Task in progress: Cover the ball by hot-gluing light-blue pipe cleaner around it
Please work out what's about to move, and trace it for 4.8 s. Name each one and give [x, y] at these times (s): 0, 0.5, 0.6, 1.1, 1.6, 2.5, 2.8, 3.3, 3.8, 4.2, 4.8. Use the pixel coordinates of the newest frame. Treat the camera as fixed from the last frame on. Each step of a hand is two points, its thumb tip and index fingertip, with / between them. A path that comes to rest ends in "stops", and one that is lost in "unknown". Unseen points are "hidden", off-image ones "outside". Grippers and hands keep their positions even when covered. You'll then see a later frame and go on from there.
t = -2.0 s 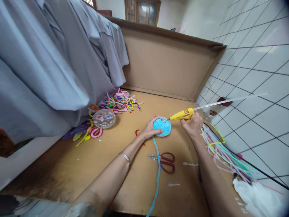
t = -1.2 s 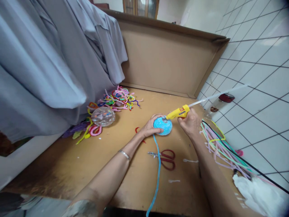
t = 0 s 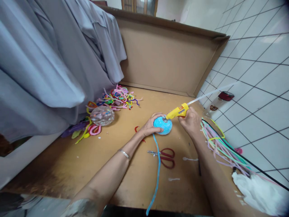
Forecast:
yellow hot glue gun: [180, 111] [180, 111] [180, 111] [180, 111] [180, 111] [181, 110] [180, 111] [185, 110] [181, 121] [179, 120] [179, 120]
right hand: [181, 116]/[182, 114] [181, 115]/[182, 113] [181, 116]/[182, 114] [181, 116]/[182, 114] [182, 115]/[183, 114] [182, 115]/[183, 114] [182, 115]/[183, 115] [183, 115]/[186, 114] [180, 122]/[184, 123] [169, 117]/[168, 118] [165, 119]/[164, 119]

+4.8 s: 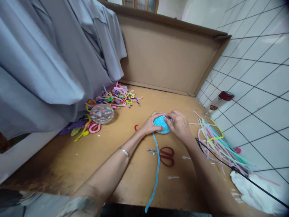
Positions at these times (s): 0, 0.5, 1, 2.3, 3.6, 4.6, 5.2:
right hand: [165, 118]/[164, 118] [169, 118]/[164, 120] [167, 119]/[164, 121] [167, 119]/[166, 120] [168, 119]/[165, 120] [173, 120]/[164, 117] [173, 119]/[163, 116]

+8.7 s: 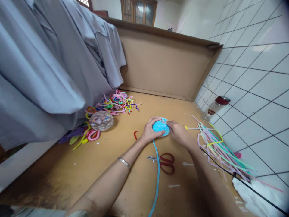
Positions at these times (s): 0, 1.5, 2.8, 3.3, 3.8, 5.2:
right hand: [169, 129]/[164, 125] [172, 127]/[165, 125] [167, 125]/[164, 126] [167, 125]/[164, 126] [172, 123]/[165, 122] [166, 125]/[166, 124]

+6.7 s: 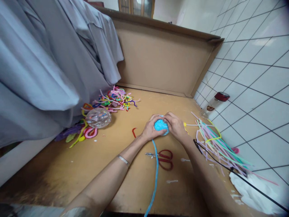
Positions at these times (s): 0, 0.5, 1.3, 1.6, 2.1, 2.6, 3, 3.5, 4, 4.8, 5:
yellow hot glue gun: [185, 125] [182, 125] [179, 124] [180, 123] [183, 108] [178, 109] [178, 109] [177, 109] stops
left hand: [165, 130]/[164, 119] [165, 130]/[163, 119] [162, 125]/[157, 116] [162, 125]/[157, 116] [162, 125]/[158, 116] stops
right hand: [164, 119]/[161, 122] [169, 122]/[161, 119] [179, 121]/[184, 125] [178, 125]/[183, 127] [183, 113]/[189, 111] [180, 115]/[184, 113] [180, 115]/[184, 113] [179, 115]/[183, 113] stops

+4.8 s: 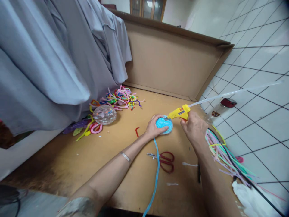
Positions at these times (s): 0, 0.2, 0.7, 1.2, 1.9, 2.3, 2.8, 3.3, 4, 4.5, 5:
yellow hot glue gun: [181, 113] [180, 113] [182, 112] [182, 113] [182, 112] [182, 112] [189, 113] [182, 125] hidden hidden hidden
right hand: [184, 119]/[186, 117] [184, 119]/[186, 117] [185, 119]/[187, 116] [185, 119]/[187, 117] [185, 119]/[186, 117] [185, 119]/[186, 117] [187, 118]/[191, 118] [180, 126]/[185, 127] [169, 121]/[166, 122] stops

